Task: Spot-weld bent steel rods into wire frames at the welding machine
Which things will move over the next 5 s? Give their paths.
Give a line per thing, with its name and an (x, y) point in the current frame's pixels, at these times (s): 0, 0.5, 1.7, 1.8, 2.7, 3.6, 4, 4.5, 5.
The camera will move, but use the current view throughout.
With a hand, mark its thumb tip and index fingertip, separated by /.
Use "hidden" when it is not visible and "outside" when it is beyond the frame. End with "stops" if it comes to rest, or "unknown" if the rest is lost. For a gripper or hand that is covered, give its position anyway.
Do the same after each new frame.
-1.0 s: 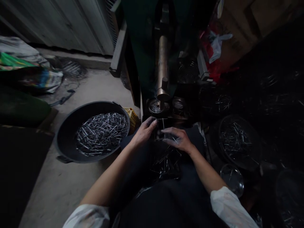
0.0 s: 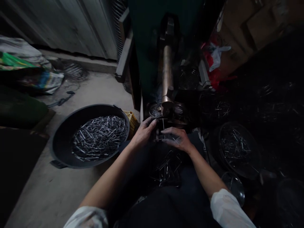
bent steel wire frame: (159, 125) (158, 124) (156, 108) (156, 107) hidden hidden hidden hidden hidden
bent steel wire frame: hidden hidden hidden hidden hidden (143, 164) (142, 165) (152, 137) (160, 131)
short straight steel rod: hidden hidden hidden hidden (184, 131) (181, 131) (181, 133) (171, 133) (165, 132)
left hand: (159, 121)/(159, 122) (158, 118)/(159, 120) (159, 106)/(158, 102) (158, 106)/(157, 102) (167, 175)/(161, 177) (141, 173)/(137, 173) (139, 170)/(138, 167) (147, 136)/(143, 140) (161, 137)/(156, 137)
right hand: (164, 142)/(161, 133) (163, 140)/(161, 132) (167, 116)/(167, 117) (169, 120)/(169, 118) (185, 135)/(186, 132) (182, 137)/(182, 133) (182, 138)/(182, 134) (176, 145)/(173, 139) (166, 146)/(162, 138)

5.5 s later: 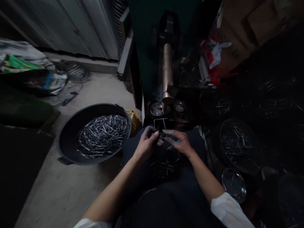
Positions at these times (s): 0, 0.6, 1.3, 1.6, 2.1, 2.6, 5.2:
bent steel wire frame: (159, 126) (160, 124) (159, 122) (159, 121) (159, 120) (158, 105) hidden
short straight steel rod: (165, 125) (165, 124) (165, 121) (165, 120) (165, 121) (163, 105) hidden
left hand: (160, 132)/(155, 132) (161, 131)/(157, 131) (161, 128)/(156, 129) (160, 127)/(156, 128) (160, 125)/(156, 125) (160, 107)/(154, 109) unknown
right hand: (166, 140)/(162, 132) (166, 138)/(163, 130) (165, 137)/(163, 129) (165, 136)/(163, 127) (164, 133)/(163, 125) (168, 113)/(168, 116) (238, 185)/(240, 187)

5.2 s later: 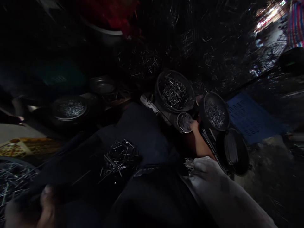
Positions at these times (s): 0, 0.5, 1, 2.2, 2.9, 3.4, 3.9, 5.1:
bent steel wire frame: hidden hidden (81, 150) (47, 157) (43, 155) (38, 154) (7, 154) outside
bunch of straight steel rods: hidden (189, 123) (176, 111) (101, 150) (95, 151) (92, 151) (73, 150) (51, 116)
right hand: (187, 122)/(189, 122) (188, 123)/(190, 123) (170, 113)/(172, 113) (87, 156)/(68, 149) (80, 162)/(60, 156) (74, 163)/(57, 155) (59, 161)/(35, 154) (22, 126)/(32, 124)

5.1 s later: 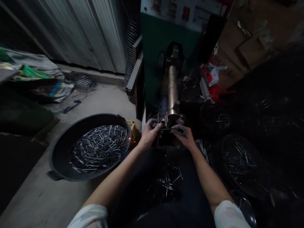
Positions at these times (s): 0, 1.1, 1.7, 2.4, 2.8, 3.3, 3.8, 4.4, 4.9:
bent steel wire frame: hidden hidden (157, 145) (165, 141) (164, 137) (163, 135) (165, 126) (162, 119) hidden
bunch of straight steel rods: (180, 131) (194, 145) (185, 156) (179, 158) (179, 154) (179, 151) (181, 137) (182, 132) (196, 146)
left hand: (164, 123)/(159, 123) (153, 193)/(149, 195) (152, 153)/(150, 155) (164, 149)/(161, 152) (163, 146)/(160, 148) (164, 142)/(161, 145) (164, 130)/(160, 132) (162, 123)/(158, 125) (133, 160)/(130, 161)
right hand: (172, 130)/(171, 130) (186, 146)/(187, 142) (176, 156)/(176, 153) (169, 157)/(166, 148) (169, 153)/(166, 145) (169, 150)/(166, 142) (170, 136)/(172, 136) (174, 130)/(174, 129) (188, 146)/(190, 143)

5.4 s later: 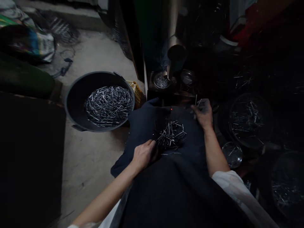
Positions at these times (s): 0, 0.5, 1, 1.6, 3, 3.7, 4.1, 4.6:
bent steel wire frame: hidden (161, 104) (166, 100) (165, 93) (162, 68) hidden hidden hidden
bunch of straight steel rods: (202, 106) (183, 121) (182, 115) (181, 109) (183, 84) (201, 106) stops
left hand: (156, 147)/(155, 150) (159, 112)/(155, 112) (165, 109)/(161, 108) (165, 102)/(161, 102) (162, 74)/(157, 74) (150, 115)/(147, 116) (166, 129)/(167, 124) (160, 124)/(157, 128)
right hand: (192, 105)/(198, 104) (173, 122)/(172, 111) (171, 116)/(168, 106) (171, 109)/(167, 99) (172, 79)/(174, 82) (194, 106)/(196, 104) (193, 107)/(194, 105) (194, 107)/(198, 103)

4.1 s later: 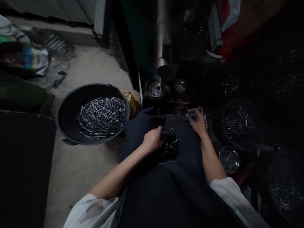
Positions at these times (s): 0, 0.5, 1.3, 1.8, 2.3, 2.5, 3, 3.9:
bent steel wire frame: hidden (154, 130) (155, 130) (154, 118) (159, 112) (159, 111) (157, 104) (156, 101)
left hand: (162, 138)/(163, 133) (155, 134)/(152, 138) (158, 142)/(156, 143) (149, 126)/(145, 126) (157, 119)/(154, 121) (159, 119)/(155, 121) (157, 113)/(153, 114) (156, 108)/(152, 109)
right hand: (186, 115)/(187, 113) (187, 115)/(191, 111) (177, 115)/(174, 112) (168, 117)/(162, 114) (163, 126)/(160, 112) (164, 125)/(160, 111) (163, 119)/(159, 105) (161, 115)/(158, 101)

